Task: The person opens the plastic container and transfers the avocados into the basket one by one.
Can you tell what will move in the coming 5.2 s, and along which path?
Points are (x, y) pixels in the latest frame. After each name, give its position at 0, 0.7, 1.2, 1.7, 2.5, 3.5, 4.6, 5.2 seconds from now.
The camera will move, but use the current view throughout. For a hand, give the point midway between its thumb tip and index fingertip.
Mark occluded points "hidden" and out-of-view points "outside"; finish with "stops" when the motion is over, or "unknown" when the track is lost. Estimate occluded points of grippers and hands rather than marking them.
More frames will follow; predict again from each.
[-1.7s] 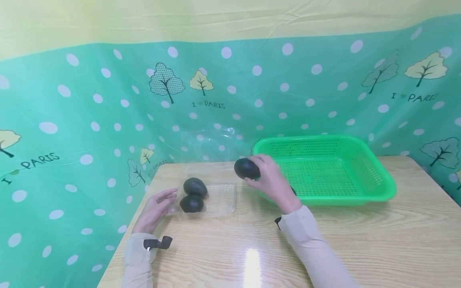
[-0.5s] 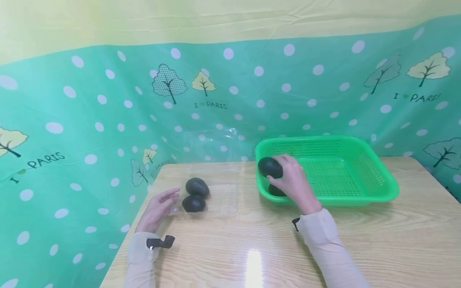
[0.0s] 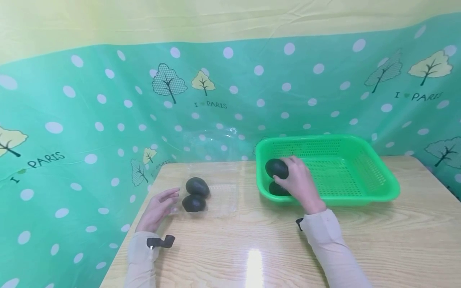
dark avocado: (277, 169) (281, 170) (281, 173) (282, 175) (282, 175) stops
right hand: (276, 169) (279, 171) (279, 173) (282, 173) (280, 170) (253, 165) (225, 171) (214, 174)

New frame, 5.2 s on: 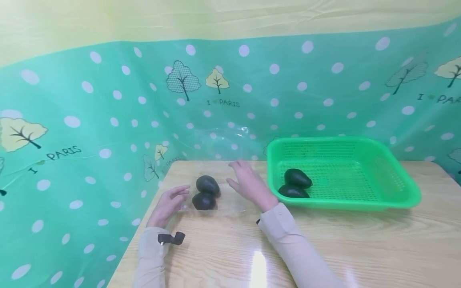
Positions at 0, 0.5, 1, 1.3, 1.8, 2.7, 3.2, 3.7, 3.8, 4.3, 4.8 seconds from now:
right hand: (225, 172) (218, 176) (213, 179) (210, 181) (208, 184) (208, 185) stops

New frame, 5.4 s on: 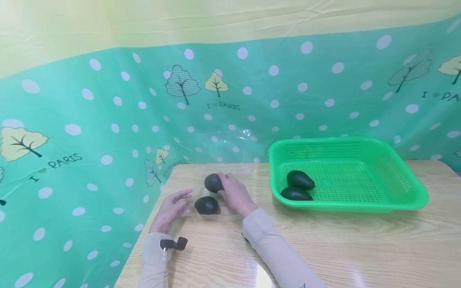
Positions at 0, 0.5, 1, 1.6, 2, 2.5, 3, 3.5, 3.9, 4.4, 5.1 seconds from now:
dark avocado: (215, 183) (218, 181) (221, 180) (229, 177) (235, 174) (244, 170) (252, 170) (264, 167) (272, 165) (287, 164) (298, 165)
right hand: (216, 183) (219, 181) (222, 180) (228, 177) (235, 174) (243, 171) (252, 169) (264, 166) (272, 165) (287, 163) (301, 165)

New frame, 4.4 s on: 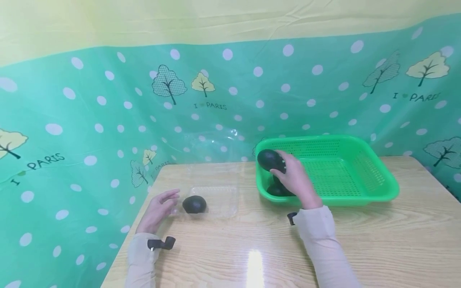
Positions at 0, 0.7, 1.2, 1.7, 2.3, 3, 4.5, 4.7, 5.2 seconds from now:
dark avocado: (272, 162) (283, 162) (287, 163) (291, 162) (294, 164) (295, 171) hidden hidden (296, 178)
right hand: (272, 161) (285, 163) (290, 162) (295, 162) (297, 165) (298, 172) (284, 157) (278, 158) (255, 161)

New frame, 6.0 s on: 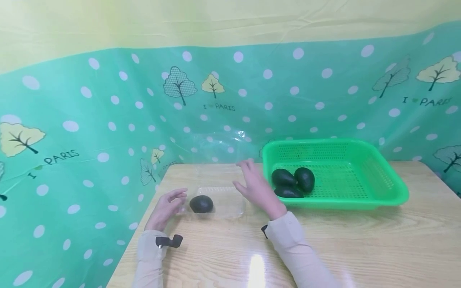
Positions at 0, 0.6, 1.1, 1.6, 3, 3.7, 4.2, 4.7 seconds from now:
right hand: (233, 174) (219, 181) (214, 185) (212, 190) (206, 197) (203, 198) (200, 198) (198, 203)

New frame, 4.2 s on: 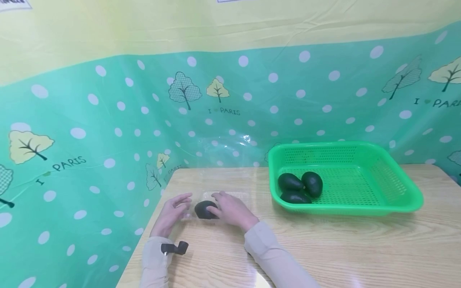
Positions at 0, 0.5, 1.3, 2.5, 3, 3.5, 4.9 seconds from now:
dark avocado: (207, 210) (207, 209) (207, 208) (215, 201) (222, 195) (227, 191) (248, 179)
right hand: (206, 203) (203, 208) (203, 208) (211, 201) (217, 195) (223, 190) (244, 179)

